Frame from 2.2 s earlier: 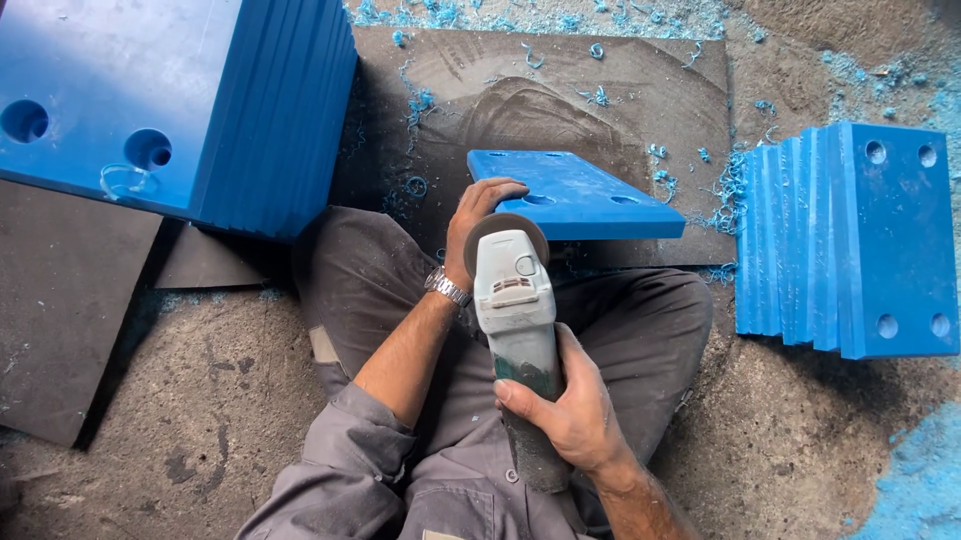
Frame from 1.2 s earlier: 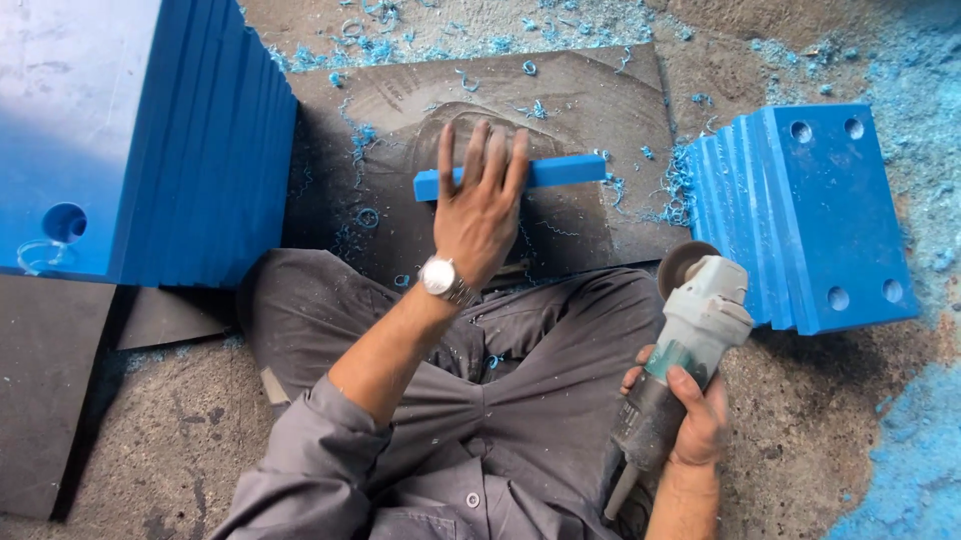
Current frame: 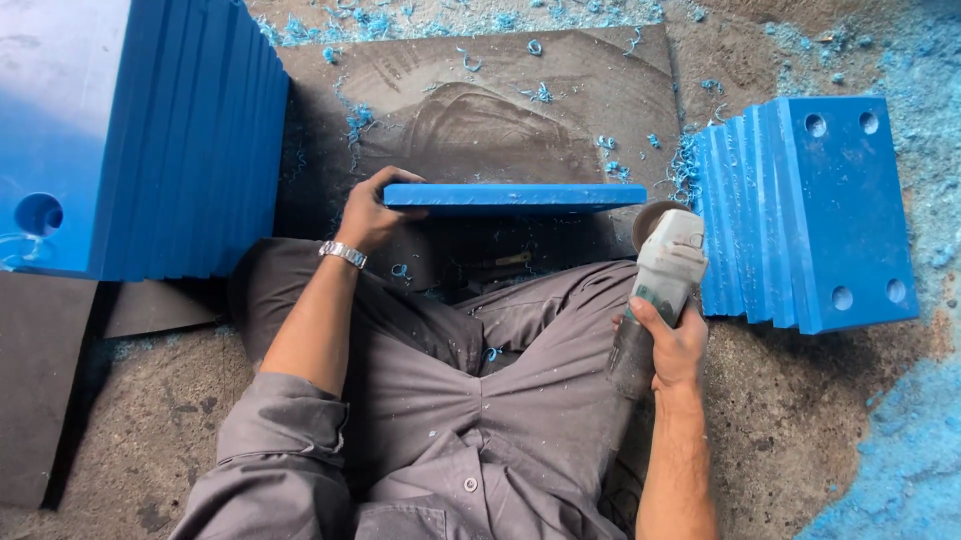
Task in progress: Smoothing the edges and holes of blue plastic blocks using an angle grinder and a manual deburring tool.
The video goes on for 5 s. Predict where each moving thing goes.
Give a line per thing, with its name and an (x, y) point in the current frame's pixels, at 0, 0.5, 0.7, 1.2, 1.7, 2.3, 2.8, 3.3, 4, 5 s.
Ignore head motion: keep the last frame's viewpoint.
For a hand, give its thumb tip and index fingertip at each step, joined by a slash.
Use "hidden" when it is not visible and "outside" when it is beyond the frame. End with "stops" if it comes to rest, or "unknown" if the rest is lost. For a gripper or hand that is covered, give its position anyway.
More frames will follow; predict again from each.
angle grinder: (658, 295) (682, 289) (681, 286) (680, 264) (597, 263) (659, 259) (556, 260) (685, 277) (454, 256) (504, 255)
right hand: (635, 302)/(649, 287) (661, 292)/(682, 272) (658, 290)/(679, 268) (658, 268)/(674, 253) (571, 282)/(598, 254) (636, 258)/(651, 250) (536, 275)/(557, 252) (673, 276)/(676, 265) (436, 281)/(452, 245) (484, 268)/(500, 245)

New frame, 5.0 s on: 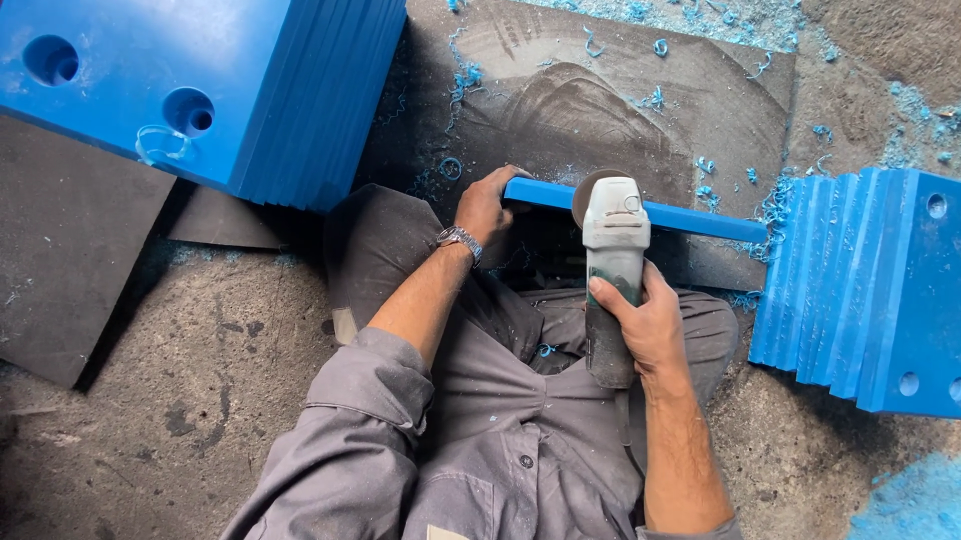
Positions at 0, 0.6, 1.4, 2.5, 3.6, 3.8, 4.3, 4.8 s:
blue plastic block with four holes: (637, 213) (636, 210) (633, 222) (621, 233) (672, 224) (650, 228) (650, 228) (644, 223)
angle grinder: (613, 273) (645, 291) (570, 289) (763, 454) (758, 402) (757, 397) (760, 375) (728, 358)
left hand: (503, 206)/(524, 173) (520, 203)/(530, 175) (536, 215)/(531, 187) (684, 258)/(702, 241) (618, 242)/(639, 210) (600, 248)/(619, 215) stops
right hand: (594, 281)/(605, 259) (630, 298)/(634, 282) (558, 303)/(561, 277) (766, 460)/(757, 429) (730, 411)/(739, 388) (725, 406)/(745, 376) (718, 386)/(758, 354) (683, 377)/(723, 346)

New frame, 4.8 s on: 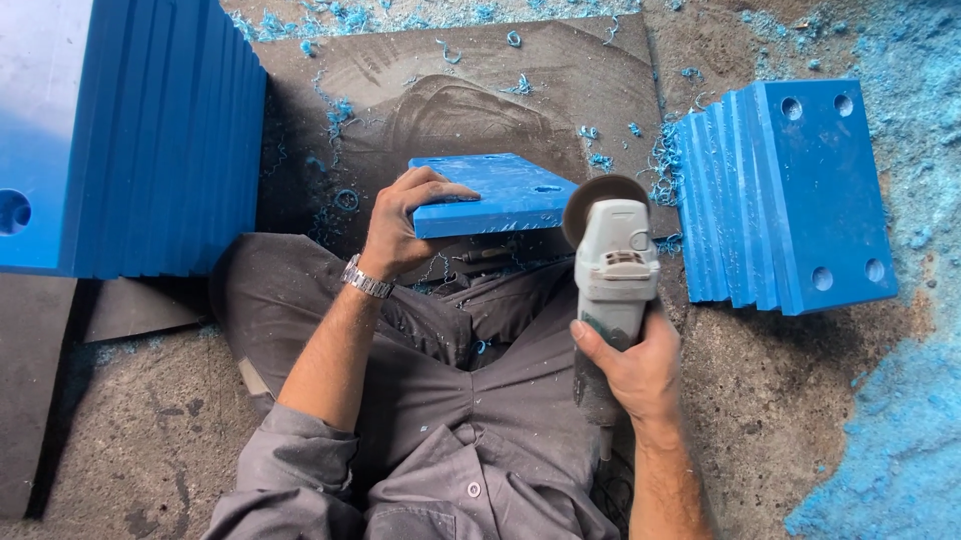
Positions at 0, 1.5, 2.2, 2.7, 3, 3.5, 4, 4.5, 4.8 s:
blue plastic block with four holes: (497, 195) (506, 193) (500, 198) (505, 199) (519, 195) (489, 135) (533, 157) (513, 195) (523, 202)
angle grinder: (613, 297) (478, 311) (608, 339) (543, 337) (714, 350) (708, 374) (703, 361) (662, 333) (617, 317)
left hand: (473, 234)/(472, 195) (471, 227)/(465, 192) (476, 241)/(475, 201) (473, 236)/(478, 206) (472, 228)/(469, 178) (568, 122)/(578, 94) (437, 174)/(424, 134) (425, 220)/(419, 188) (441, 228)/(435, 198)
right hand: (574, 328)/(610, 287) (452, 354)/(485, 296) (588, 364)/(601, 330) (512, 374)/(534, 328) (701, 348)/(699, 327) (716, 365)/(705, 344) (708, 363)/(690, 340) (640, 336)/(650, 314) (597, 330)/(609, 310)

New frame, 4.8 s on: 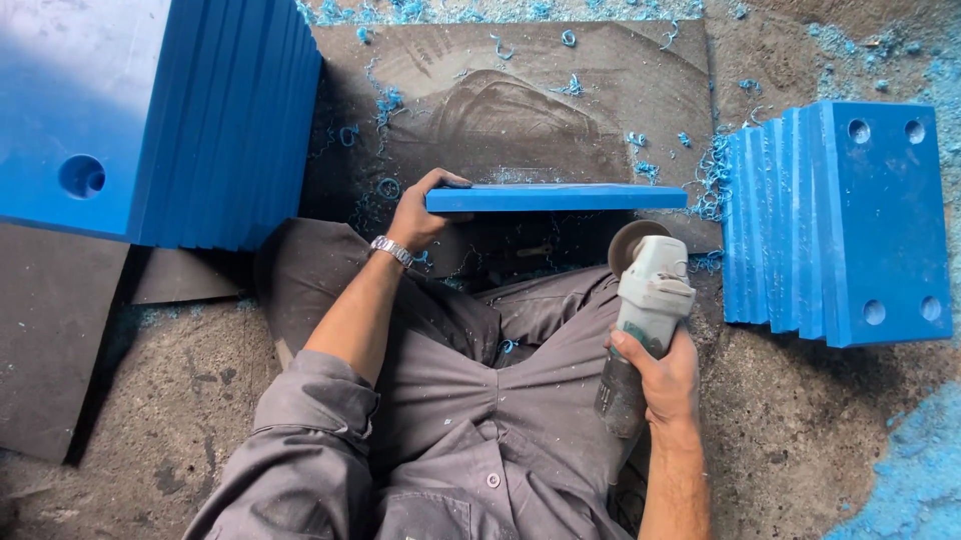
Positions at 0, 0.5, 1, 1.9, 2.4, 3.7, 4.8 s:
blue plastic block with four holes: (556, 198) (574, 199) (576, 196) (571, 206) (572, 200) (574, 195) (576, 207)
angle grinder: (643, 322) (509, 289) (506, 278) (719, 279) (619, 267) (541, 262) (740, 278)
left hand: (471, 218)/(467, 188) (491, 226)/(485, 195) (490, 219)/(481, 192) (479, 216)/(481, 197) (483, 218)/(479, 193) (475, 213)/(477, 190) (479, 221)/(480, 200)
right hand: (621, 334)/(634, 315) (489, 312)/(513, 275) (483, 300)/(509, 266) (688, 278)/(714, 266) (589, 280)/(627, 256) (523, 277)/(557, 252) (733, 264)/(736, 265)

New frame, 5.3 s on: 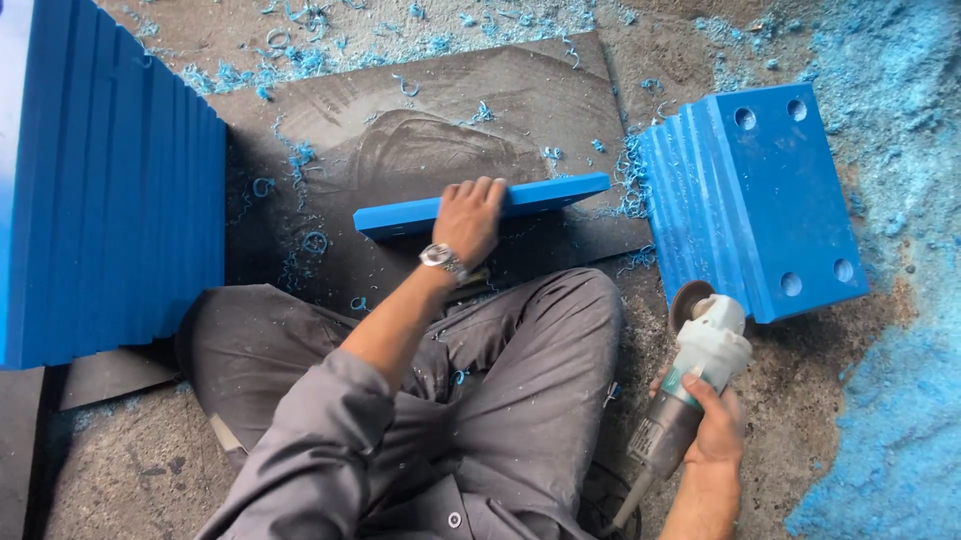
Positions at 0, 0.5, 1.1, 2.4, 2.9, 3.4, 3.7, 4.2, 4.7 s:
blue plastic block with four holes: (483, 206) (466, 214) (484, 186) (514, 173) (528, 168) (429, 241) (363, 231) (374, 213) (485, 212)
angle grinder: (689, 382) (677, 400) (635, 368) (695, 416) (686, 401) (671, 384) stops
manual deburring tool: (471, 278) (471, 278) (471, 278) (471, 278) (471, 278) (468, 283) (466, 287) (462, 293) (488, 263)
left hand: (491, 207)/(499, 183) (565, 208)/(570, 186) (439, 209)/(426, 177) (491, 165)/(534, 126) (514, 170)/(540, 123) (417, 260)/(431, 236) (268, 257)/(299, 235) (323, 228)/(284, 194) (402, 229)/(388, 210)
right hand: (687, 381)/(680, 357) (677, 402)/(669, 379) (623, 379)/(621, 345) (659, 445)/(712, 417) (655, 422)/(686, 398) (537, 322)/(545, 306) (473, 274)/(472, 271) (478, 298)/(480, 283) (484, 267)/(496, 255)

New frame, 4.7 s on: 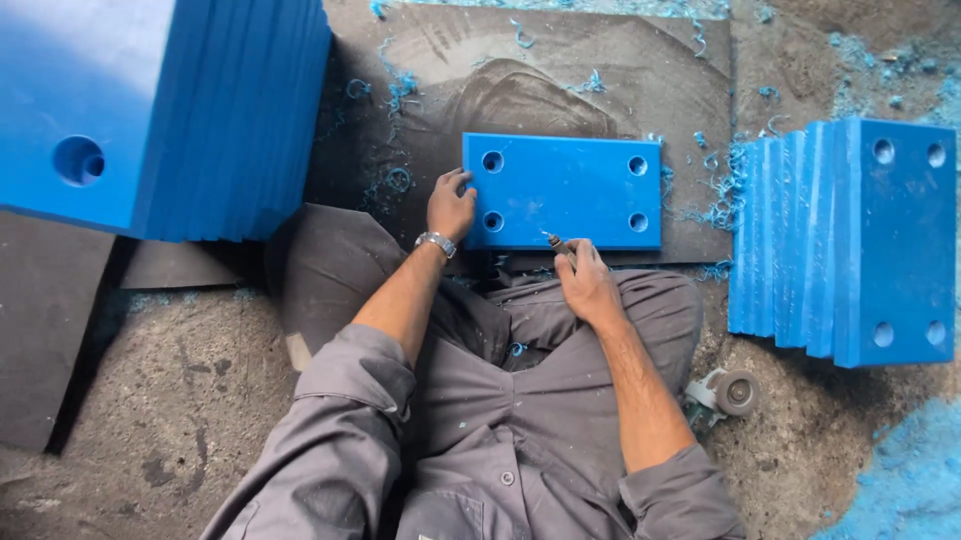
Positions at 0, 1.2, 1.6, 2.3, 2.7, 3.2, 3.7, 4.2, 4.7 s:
blue plastic block with four holes: (562, 192) (559, 171) (551, 163) (544, 166) (550, 166) (553, 166) (562, 168) (498, 179) (495, 182)
manual deburring tool: (562, 247) hidden (516, 187) (495, 134) (497, 163) (515, 144) (657, 196) (612, 204) (597, 195)
left hand: (472, 188)/(462, 163) (488, 228)/(472, 170) (494, 233)/(468, 164) (482, 207)/(481, 176) (488, 204)/(486, 174) (488, 208)/(487, 176) (502, 223)/(503, 217) (502, 234)/(512, 188) (500, 235)/(519, 190)
right hand: (558, 252)/(571, 242) (486, 224)/(501, 222) (501, 195)/(510, 188) (486, 131)/(489, 126) (491, 162)/(500, 164) (506, 139)/(533, 125) (651, 196)/(661, 215) (604, 205)/(612, 204) (588, 195)/(606, 194)

